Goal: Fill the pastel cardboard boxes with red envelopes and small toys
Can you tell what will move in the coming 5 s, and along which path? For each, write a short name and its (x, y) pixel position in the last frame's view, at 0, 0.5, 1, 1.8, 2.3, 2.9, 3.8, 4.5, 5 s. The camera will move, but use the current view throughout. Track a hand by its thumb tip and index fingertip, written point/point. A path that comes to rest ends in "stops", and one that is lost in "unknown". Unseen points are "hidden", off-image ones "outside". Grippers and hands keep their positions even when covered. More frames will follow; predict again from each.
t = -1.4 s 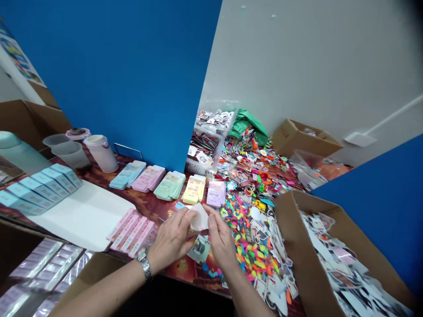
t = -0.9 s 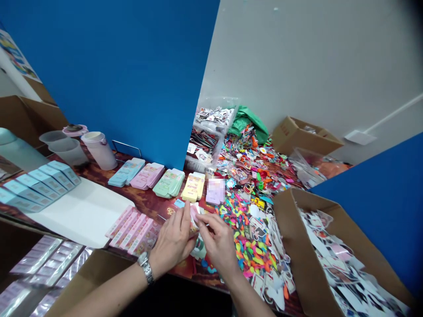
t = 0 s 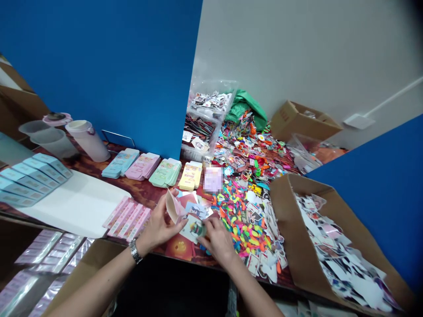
pink cardboard box: (176, 208) (179, 208) (194, 221) (202, 223) (213, 226) (206, 219) (208, 216) (203, 224) (203, 224)
gray-green photo card: (194, 229) (219, 207) (218, 217) hidden hidden hidden hidden hidden hidden
small gold trinket: hidden hidden hidden hidden hidden hidden (254, 176) (241, 180) (239, 190)
small printed sticker: hidden hidden hidden (240, 225) (221, 222) hidden hidden hidden hidden
left hand: (184, 217)/(177, 191) (179, 217)/(175, 196) (194, 228)/(193, 207) (199, 232)/(199, 210) (205, 233)/(211, 210) (204, 229)/(202, 205) (205, 225)/(204, 202) (202, 233)/(199, 207) (203, 236)/(198, 208)
right hand: (202, 236)/(202, 222) (230, 213)/(227, 210) (213, 220)/(208, 213) (241, 228)/(239, 226) (224, 225)/(220, 225) (242, 187)/(238, 187) (255, 177)/(256, 177) (243, 183)/(242, 178) (241, 192)/(236, 188)

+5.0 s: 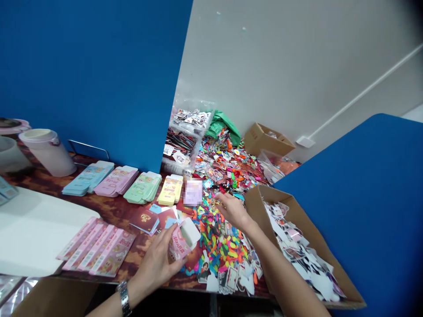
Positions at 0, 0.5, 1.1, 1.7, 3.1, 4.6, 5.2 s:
pink cardboard box: (182, 240) (182, 240) (177, 239) (177, 237) (177, 241) (123, 245) (120, 254)
small gold trinket: (217, 203) (215, 204) (184, 221) (181, 223) hidden hidden hidden
left hand: (182, 254)/(178, 224) (181, 253)/(177, 225) (180, 251)/(177, 226) (178, 247)/(173, 216) (177, 251)/(173, 218) (128, 247)/(133, 224) (134, 179)/(116, 171)
right hand: (219, 204)/(215, 200) (215, 205)/(213, 200) (190, 224)/(186, 219) (194, 230)/(185, 225) (189, 238)/(182, 237) (146, 263)/(140, 244) (158, 263)/(151, 246)

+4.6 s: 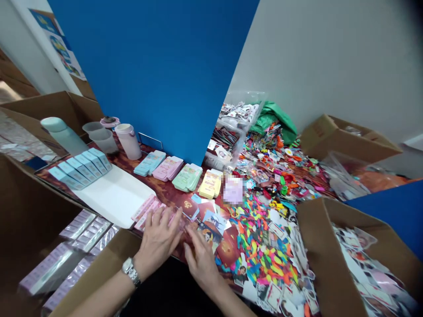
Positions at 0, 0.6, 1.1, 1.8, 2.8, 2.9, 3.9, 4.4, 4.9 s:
pink cardboard box: (176, 224) (171, 231) stops
pink cardboard box: hidden (173, 164) (172, 164) (209, 209) (216, 219) (217, 220) (201, 217) (212, 231) (218, 236)
dark photo card: (210, 235) (210, 235) (210, 235) hidden hidden hidden (225, 221) (224, 234) hidden
left hand: (177, 226)/(181, 208) (181, 169)/(168, 160) (180, 169)/(166, 158) (202, 218)/(204, 192) (210, 230)/(214, 201) (213, 233)/(216, 202) (203, 227)/(198, 201) (208, 237)/(214, 218) (214, 245)/(216, 219)
right hand: (190, 245)/(186, 226) (199, 249)/(194, 232) (198, 250)/(193, 233) (212, 221)/(207, 209) (219, 235)/(219, 214) (224, 228)/(224, 212) (236, 233)/(233, 232) (232, 238)/(223, 227) (277, 233)/(276, 227)

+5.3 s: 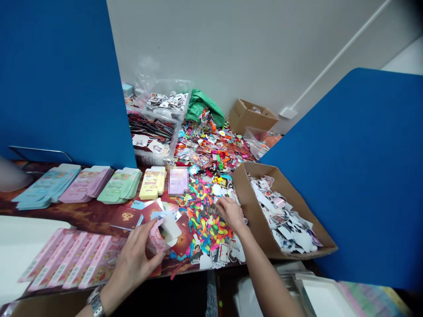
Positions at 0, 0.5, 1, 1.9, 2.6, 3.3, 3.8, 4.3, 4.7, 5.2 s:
pink cardboard box: (162, 235) (163, 237) (165, 239) (188, 217) (194, 218) (191, 223) (192, 226) (194, 225) (193, 229) (188, 232)
small toy in clear wrapper: hidden hidden hidden (203, 204) (219, 211) (209, 220) (209, 210) (207, 212) (207, 207) (203, 210)
left hand: (159, 247)/(157, 221) (160, 247)/(158, 221) (161, 251)/(160, 224) (192, 218)/(194, 202) (200, 219)/(199, 207) (197, 225)/(197, 212) (196, 227)/(198, 212) (197, 225)/(199, 212) (197, 230)/(199, 215) (190, 233)/(196, 215)
right hand: (218, 205)/(217, 207) (223, 198)/(220, 194) (203, 207)/(202, 211) (211, 208)/(208, 207) (232, 216)/(227, 213) (213, 222)/(210, 219) (218, 208)/(213, 205) (216, 210)/(211, 207) (210, 207)/(211, 195) (210, 210)/(208, 209)

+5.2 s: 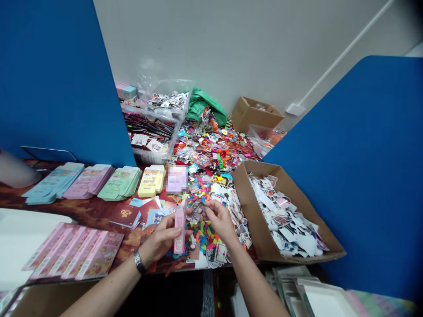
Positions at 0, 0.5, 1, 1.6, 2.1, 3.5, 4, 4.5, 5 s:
pink cardboard box: (180, 230) (180, 231) (185, 228) (184, 216) (181, 217) (176, 223) (164, 222) (171, 226) (177, 228)
small toy in clear wrapper: (198, 208) (202, 198) (204, 196) (201, 200) (199, 199) (196, 205) (200, 223) hidden hidden
left hand: (181, 230)/(189, 213) (184, 233)/(189, 214) (188, 232)/(194, 212) (187, 216)/(191, 208) (182, 218)/(190, 204) (179, 224)/(184, 211) (171, 231)/(169, 209) (176, 238)/(173, 214) (175, 237)/(175, 213)
right hand: (205, 209)/(204, 208) (208, 194)/(209, 193) (212, 193)/(213, 191) (207, 196)/(206, 194) (207, 195)/(207, 194) (201, 196)/(199, 197) (209, 222)/(206, 223) (211, 225)/(209, 225) (188, 224)/(185, 225)

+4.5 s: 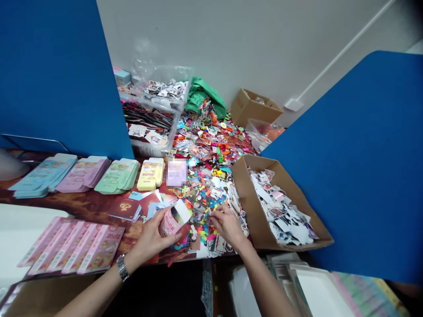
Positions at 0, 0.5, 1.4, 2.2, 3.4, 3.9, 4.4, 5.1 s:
pink cardboard box: (174, 219) (180, 221) (165, 221) (167, 218) (155, 213) (152, 219) (152, 222) (148, 224)
left hand: (179, 231)/(175, 207) (178, 230)/(177, 207) (168, 228)/(162, 206) (169, 226)/(163, 203) (162, 220)/(145, 195) (157, 228)/(147, 201) (159, 227)/(144, 199) (153, 232)/(139, 202)
right hand: (212, 217)/(210, 217) (191, 217)/(188, 219) (180, 193)/(178, 193) (200, 166)/(202, 167) (169, 206)/(163, 198) (167, 214)/(156, 212) (162, 216)/(153, 217) (161, 230)/(153, 213)

